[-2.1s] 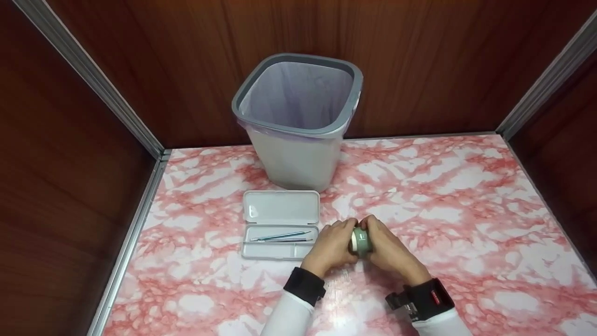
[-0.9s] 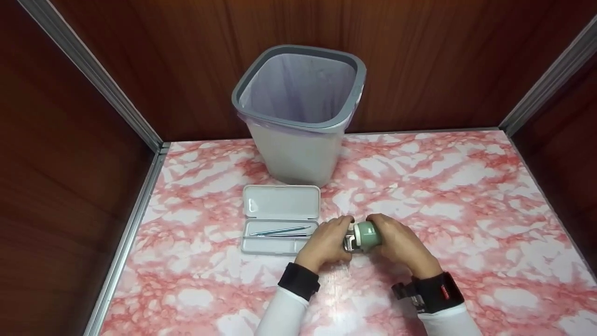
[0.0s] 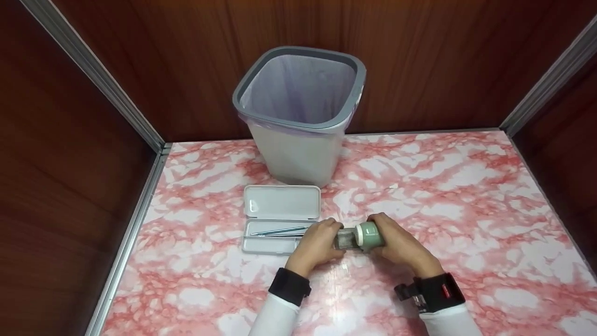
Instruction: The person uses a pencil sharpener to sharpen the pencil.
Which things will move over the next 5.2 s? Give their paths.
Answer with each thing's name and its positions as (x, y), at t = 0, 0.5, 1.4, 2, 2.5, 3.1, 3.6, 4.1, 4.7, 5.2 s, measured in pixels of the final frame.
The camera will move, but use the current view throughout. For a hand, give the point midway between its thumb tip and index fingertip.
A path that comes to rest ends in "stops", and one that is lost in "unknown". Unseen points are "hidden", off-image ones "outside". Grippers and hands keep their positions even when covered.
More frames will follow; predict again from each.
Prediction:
translucent sharpener shavings drawer: (345, 239) (328, 219) (322, 144) (294, 97) (299, 91) (307, 93) (305, 94) (296, 92) (312, 145) (334, 204)
left hand: (346, 238) (330, 217) (321, 144) (296, 95) (302, 88) (314, 96) (314, 97) (303, 92) (315, 148) (336, 203)

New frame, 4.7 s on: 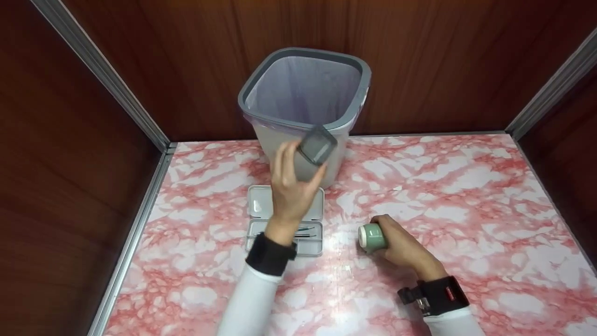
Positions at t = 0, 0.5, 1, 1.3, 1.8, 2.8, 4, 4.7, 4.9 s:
translucent sharpener shavings drawer: (316, 146) (338, 205) (342, 233) (348, 240) (351, 241) (355, 242) hidden hidden hidden
left hand: (320, 149) (340, 204) (344, 231) (351, 238) (355, 238) (360, 242) (367, 236) (372, 233) (372, 232)

